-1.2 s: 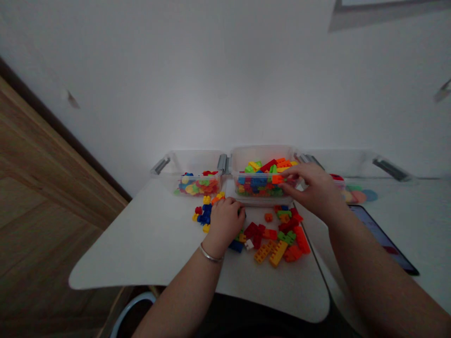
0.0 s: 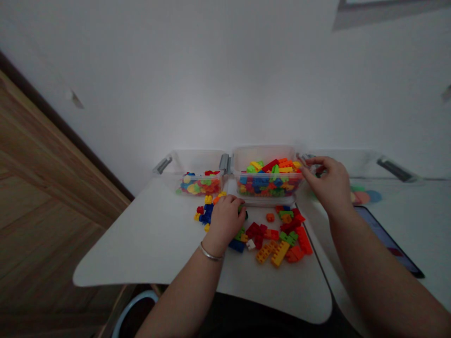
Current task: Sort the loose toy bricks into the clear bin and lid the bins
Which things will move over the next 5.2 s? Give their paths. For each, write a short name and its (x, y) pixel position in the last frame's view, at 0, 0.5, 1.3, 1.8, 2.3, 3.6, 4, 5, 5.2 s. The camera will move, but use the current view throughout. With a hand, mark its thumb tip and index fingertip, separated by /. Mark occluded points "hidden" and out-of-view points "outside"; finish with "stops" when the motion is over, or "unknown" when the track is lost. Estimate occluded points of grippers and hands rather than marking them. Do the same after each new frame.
blue knobbed toy piece: (207, 214) (207, 214) (207, 214) hidden hidden (212, 209) (217, 209) (208, 165) (207, 166)
left hand: (243, 208)/(244, 204) (240, 201)/(245, 198) (250, 215)/(252, 213) (207, 207)/(205, 207) (204, 212)/(205, 214) (215, 214)/(209, 210) (215, 208)/(213, 206) (207, 168)/(202, 167) (206, 167)/(201, 164)
right hand: (302, 167)/(306, 163) (277, 194)/(272, 190) (265, 217)/(262, 218) (261, 218)/(261, 217) stops

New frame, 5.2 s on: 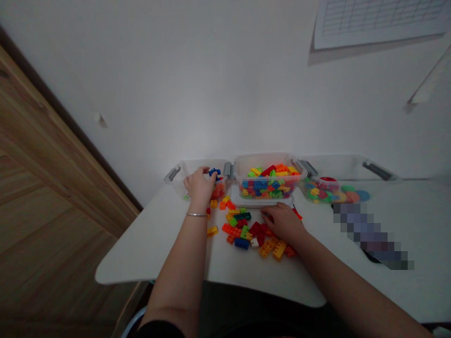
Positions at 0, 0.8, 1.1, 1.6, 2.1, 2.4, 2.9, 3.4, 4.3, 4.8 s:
small red brick: hidden hidden hidden hidden hidden hidden (282, 209) (284, 208) (300, 171) (285, 168)
left hand: (214, 172)/(210, 170) (232, 211)/(222, 202) (242, 208)/(232, 196) (247, 200)/(247, 192) (247, 209)/(251, 207) stops
right hand: (265, 216)/(262, 213) (264, 216)/(262, 214) (265, 216)/(261, 213) (284, 199)/(280, 198) (284, 212)/(281, 208) (287, 212)/(280, 207) (286, 212)/(279, 208) (287, 213)/(283, 210) (301, 172)/(304, 173) (290, 170)/(292, 171)

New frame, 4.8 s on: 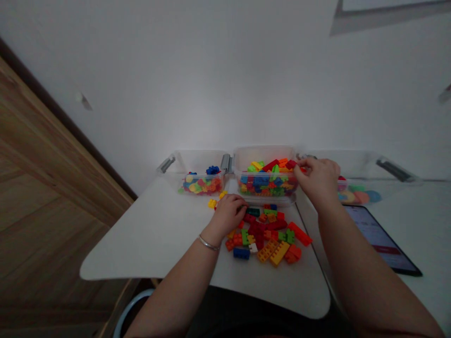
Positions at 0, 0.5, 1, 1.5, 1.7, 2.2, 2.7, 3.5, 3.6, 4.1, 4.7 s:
long orange brick: (300, 234) (300, 234) (300, 234) (306, 234) (301, 224) (299, 222) (307, 202) (327, 152) (321, 151) (287, 168) (285, 166)
right hand: (297, 166)/(298, 168) (301, 174)/(301, 173) (290, 227)/(286, 218) (296, 228)/(289, 219) (289, 216)/(286, 217) (290, 213)/(287, 209) unknown

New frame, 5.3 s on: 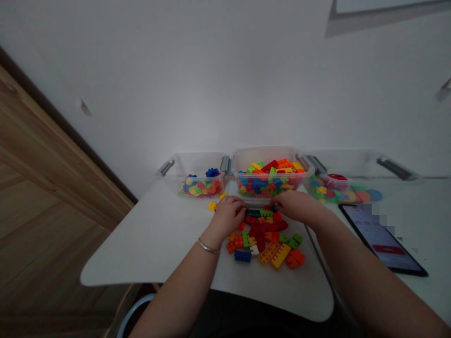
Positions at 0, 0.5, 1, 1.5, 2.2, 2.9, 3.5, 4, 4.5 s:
small blue brick: (274, 207) (278, 209) (279, 210) (284, 212) (285, 171) stops
right hand: (279, 205)/(270, 206) (283, 210)/(279, 207) (286, 212)/(284, 209) (288, 209)/(287, 209) (289, 177)/(288, 172) (287, 173)/(285, 171) (277, 191)/(273, 189) (277, 207)/(271, 209) (276, 208)/(276, 211)

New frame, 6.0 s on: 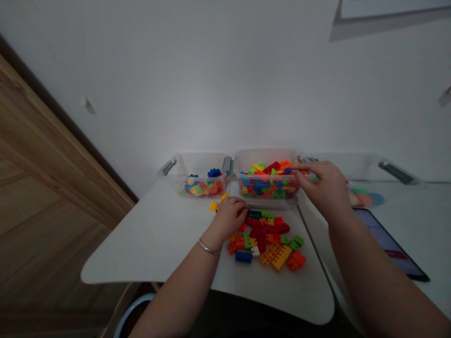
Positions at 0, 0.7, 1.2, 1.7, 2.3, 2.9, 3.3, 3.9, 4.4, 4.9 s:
light green brick: (268, 215) (268, 215) (267, 214) (275, 180) (274, 170) stops
dark green long brick: (255, 214) (255, 214) (255, 214) (255, 214) (255, 214) (255, 214) (254, 214) (258, 212) (257, 206) (288, 163)
right hand: (295, 171)/(291, 171) (271, 215)/(270, 212) (273, 214)/(272, 213) (281, 187)/(282, 189) (282, 179)/(278, 174) (279, 185)/(273, 180) (263, 211)/(258, 213) (271, 213)/(269, 212) (270, 203)/(268, 206) (300, 170)/(299, 170)

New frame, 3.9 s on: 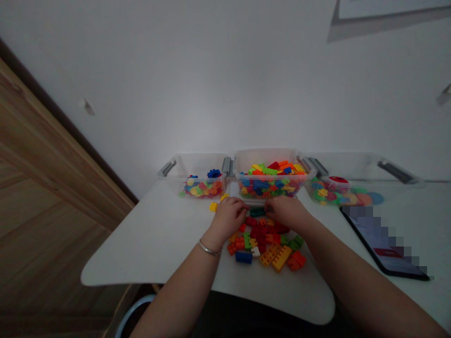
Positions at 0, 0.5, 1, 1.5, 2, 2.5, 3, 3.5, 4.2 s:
dark green long brick: (257, 212) (256, 207) (286, 164) (271, 169) (264, 177) hidden hidden hidden hidden
small lime green brick: hidden hidden (244, 209) (244, 209) (244, 209) (244, 209) (244, 209) (254, 213) (255, 202)
left hand: (244, 210)/(249, 211) (242, 207)/(247, 204) (241, 208)/(247, 204) (243, 207)/(248, 206) (241, 207)/(247, 205) (235, 205)/(240, 204) (239, 208)/(242, 209) (243, 212)/(252, 207) (237, 206)/(241, 202)
right hand: (271, 213)/(268, 213) (269, 203)/(267, 206) (298, 170)/(297, 170) (283, 174)/(280, 174) (275, 182)/(272, 174) (268, 196)/(263, 195) (265, 211)/(259, 208) (261, 212)/(257, 209) (262, 204)/(261, 206)

